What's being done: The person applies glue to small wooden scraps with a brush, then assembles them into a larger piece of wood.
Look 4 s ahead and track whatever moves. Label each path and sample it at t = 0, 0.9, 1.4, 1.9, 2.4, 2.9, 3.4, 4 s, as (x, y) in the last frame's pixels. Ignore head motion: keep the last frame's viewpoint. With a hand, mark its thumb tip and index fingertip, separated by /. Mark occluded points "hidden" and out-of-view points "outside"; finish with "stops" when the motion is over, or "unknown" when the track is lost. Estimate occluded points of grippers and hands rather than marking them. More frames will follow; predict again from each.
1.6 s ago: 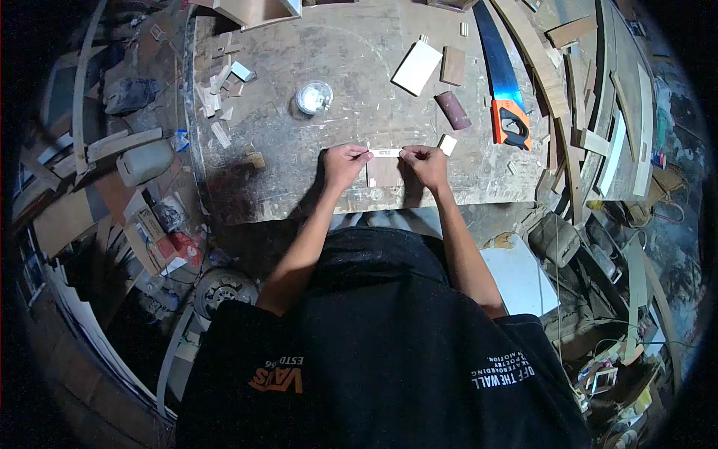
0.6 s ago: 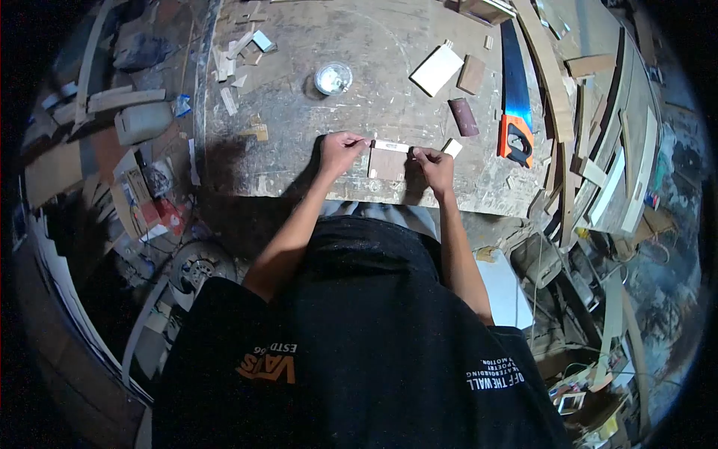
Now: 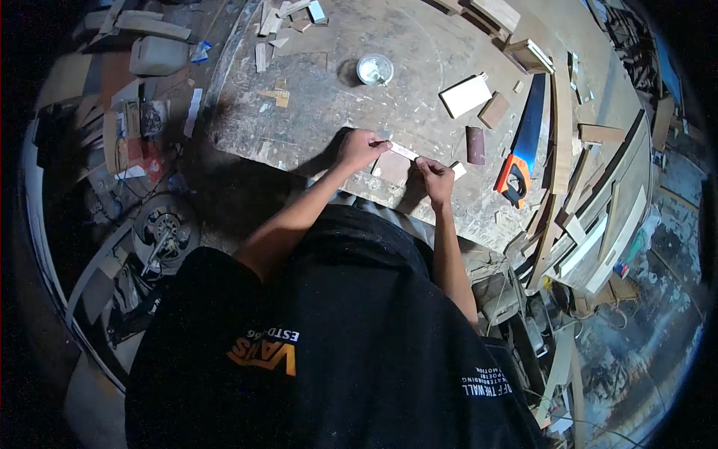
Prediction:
left hand: (386, 146)/(381, 144) (387, 150)/(384, 144) (386, 150)/(382, 143) (388, 150)/(384, 144) (388, 149)/(384, 144) (378, 147)/(377, 145) (381, 147)/(384, 142) (340, 126)/(342, 120)
right hand: (418, 160)/(419, 160) (418, 160)/(419, 159) (418, 160)/(419, 159) (418, 158)/(419, 158) (421, 158)/(419, 158) (424, 163)/(420, 163) (421, 164)/(421, 155) (432, 181)/(437, 173)

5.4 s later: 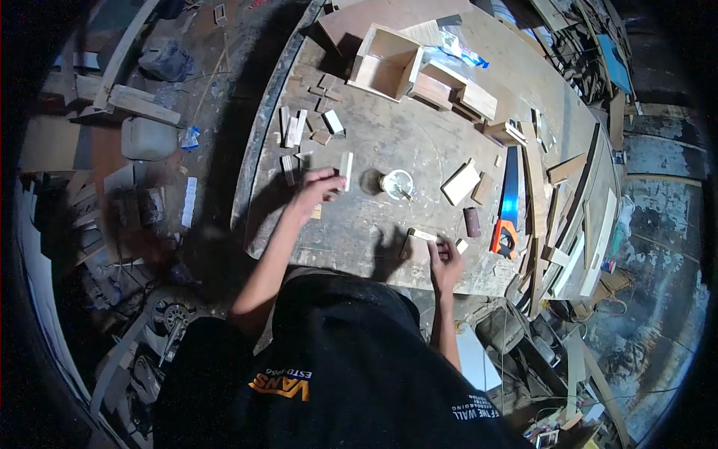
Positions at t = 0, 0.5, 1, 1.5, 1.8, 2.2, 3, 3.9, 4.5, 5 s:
short layered plywood strip: (346, 172) (386, 214) (393, 215) (390, 217) (389, 215) (391, 213) (425, 220) (445, 247) (451, 250) (450, 244)
glue-coated applicator stick: (404, 193) (406, 191) (408, 186) (410, 188) (411, 188) (420, 187) (473, 222) (481, 254) (486, 244) (486, 243)
left hand: (344, 180)/(346, 181) (377, 221)/(376, 212) (385, 222)/(384, 218) (384, 224)/(384, 220) (381, 223)/(382, 215) (382, 219)/(384, 208) (414, 239)/(414, 230) (433, 266)/(432, 257) (441, 272)/(436, 255) (441, 264)/(437, 255)
right hand: (431, 243)/(438, 236) (405, 195)/(410, 194) (414, 185)/(418, 195) (421, 184)/(420, 199) (423, 186)/(423, 200) (441, 190)/(434, 202) (499, 252)/(491, 242) (505, 286)/(510, 277) (519, 276)/(511, 268) (516, 275)/(513, 267)

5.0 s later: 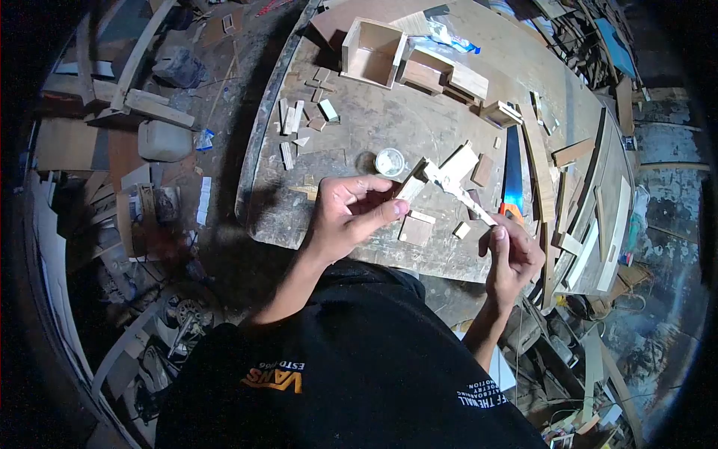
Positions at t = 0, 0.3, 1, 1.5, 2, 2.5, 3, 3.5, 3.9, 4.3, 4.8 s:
glue-coated applicator stick: (460, 194) (480, 187) (468, 184) (503, 174) (464, 179) (472, 192) (490, 179) (505, 161) (454, 188) (478, 188) (479, 167)
left hand: (402, 205)/(401, 200) (396, 206)/(399, 201) (395, 203)/(392, 201) (388, 208)/(386, 204) (391, 214)/(387, 210) (392, 215)/(387, 209) (389, 211)/(385, 205) (385, 211)/(381, 205) (385, 213)/(381, 209) (389, 216)/(385, 212) (390, 224)/(386, 218)
right hand: (497, 226)/(492, 217) (511, 224)/(507, 212) (510, 217)/(505, 204) (543, 218)/(532, 201) (514, 214)/(510, 199) (518, 222)/(515, 206) (533, 218)/(525, 201) (548, 211)/(537, 191) (506, 221)/(505, 200) (523, 223)/(520, 207) (530, 214)/(526, 194)

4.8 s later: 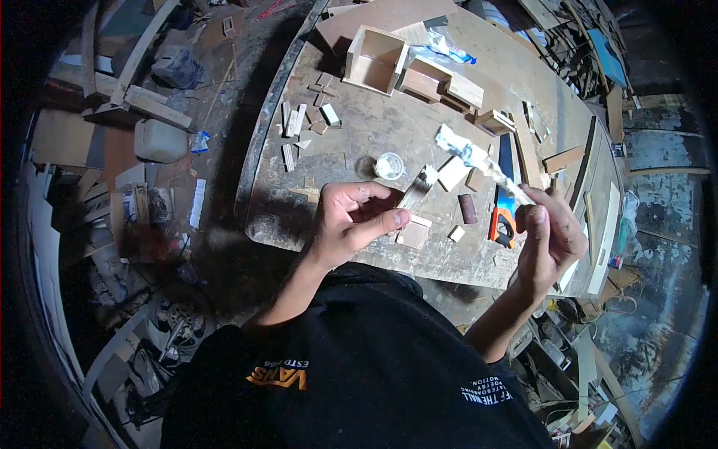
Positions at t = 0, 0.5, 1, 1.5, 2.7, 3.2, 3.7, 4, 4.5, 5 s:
short layered plywood strip: (416, 191) (406, 202) (405, 207) (403, 206) (396, 154) (397, 158) (395, 163) (375, 169) (378, 191) (382, 194)
glue-coated applicator stick: (485, 164) (483, 200) (495, 206) (495, 216) (460, 193) (448, 190) (473, 198) (451, 218) (465, 230) (502, 207)
left hand: (403, 216)/(398, 212) (390, 216)/(395, 206) (383, 218)/(394, 202) (383, 218)/(393, 201) (399, 166)/(399, 165) (388, 171)/(389, 172) (390, 184)/(391, 168) (387, 218)/(378, 163) (396, 212)/(366, 178) (403, 226)/(371, 186)
right hand: (530, 205)/(526, 188) (531, 217)/(525, 206) (540, 225)/(534, 214) (537, 233)/(532, 222) (504, 222)/(488, 213) (486, 227)/(478, 218) (514, 235)/(507, 220) (497, 250)/(490, 236) (513, 257)/(506, 241) (541, 238)/(537, 223)

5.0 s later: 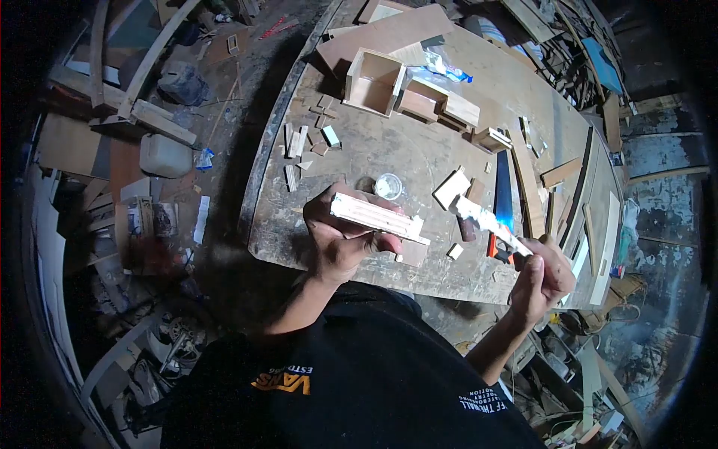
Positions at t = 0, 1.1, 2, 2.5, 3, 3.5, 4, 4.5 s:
short layered plywood strip: (375, 216) (324, 194) (428, 230) (431, 242) (424, 239) (424, 239) (424, 238) (417, 259)
glue-coated applicator stick: (491, 224) (403, 195) (391, 196) stops
left hand: (394, 245)/(365, 208) (324, 212)/(315, 204) (421, 233)/(425, 223) (424, 245)/(431, 232) (419, 242)/(424, 228) (420, 242)/(426, 229) (420, 241)/(425, 228) (411, 263)/(416, 248)
right hand: (529, 252)/(524, 238) (419, 198)/(421, 200) (463, 256)/(458, 256) (436, 252)/(437, 252) (433, 251)/(435, 247) (431, 251)/(432, 247) (433, 251)/(433, 247) (432, 271)/(431, 269)

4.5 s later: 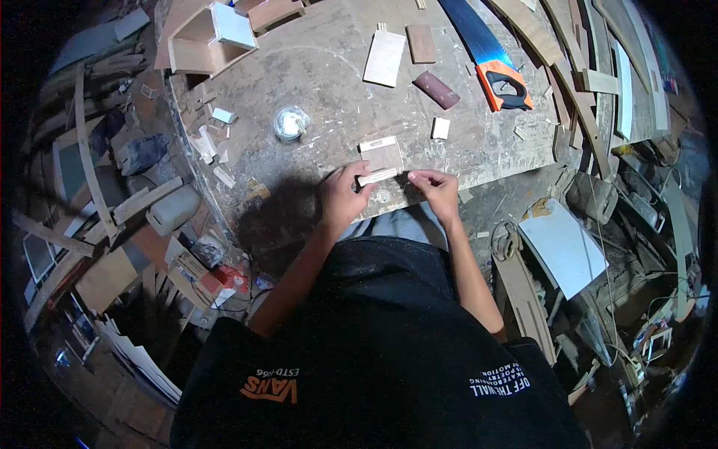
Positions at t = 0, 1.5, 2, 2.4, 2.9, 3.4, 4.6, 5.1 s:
left hand: (374, 184)/(366, 165) (381, 185)/(373, 167) (382, 186)/(371, 167) (373, 189)/(363, 179) stops

